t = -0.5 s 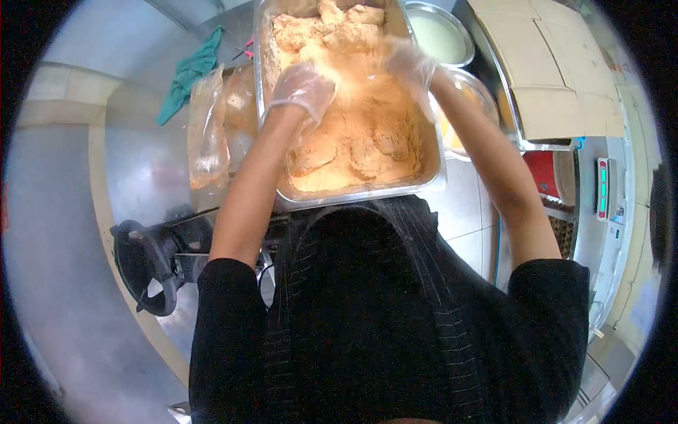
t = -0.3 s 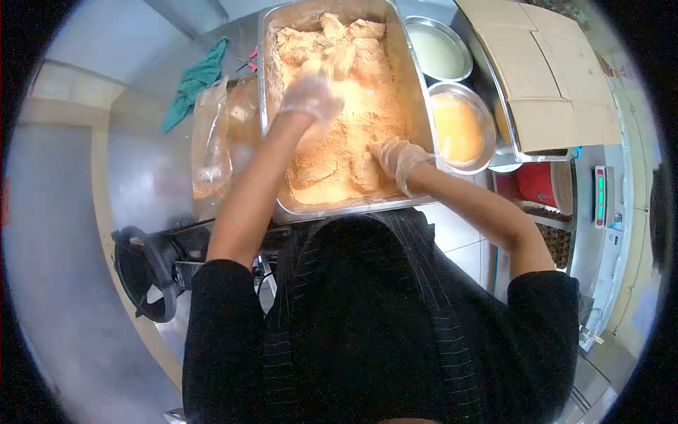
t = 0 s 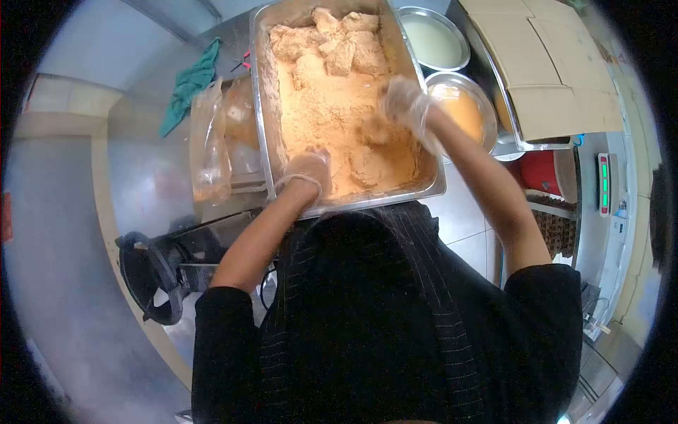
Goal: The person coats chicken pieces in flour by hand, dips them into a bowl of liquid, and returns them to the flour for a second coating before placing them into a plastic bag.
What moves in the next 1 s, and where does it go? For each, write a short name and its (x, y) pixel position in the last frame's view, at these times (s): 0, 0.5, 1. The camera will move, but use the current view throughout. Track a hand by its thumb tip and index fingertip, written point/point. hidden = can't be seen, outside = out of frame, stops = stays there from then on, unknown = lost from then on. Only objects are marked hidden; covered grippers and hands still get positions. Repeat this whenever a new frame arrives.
flour-coated chicken piece: (374, 127) (365, 116) (352, 82)
flour-coated chicken piece: (315, 162) (319, 141) (317, 122)
left hand: (323, 173)/(317, 159) (315, 134)/(305, 125) (327, 108)/(321, 109)
right hand: (373, 102)/(376, 105) (374, 106)/(364, 92) (368, 164)/(365, 151)

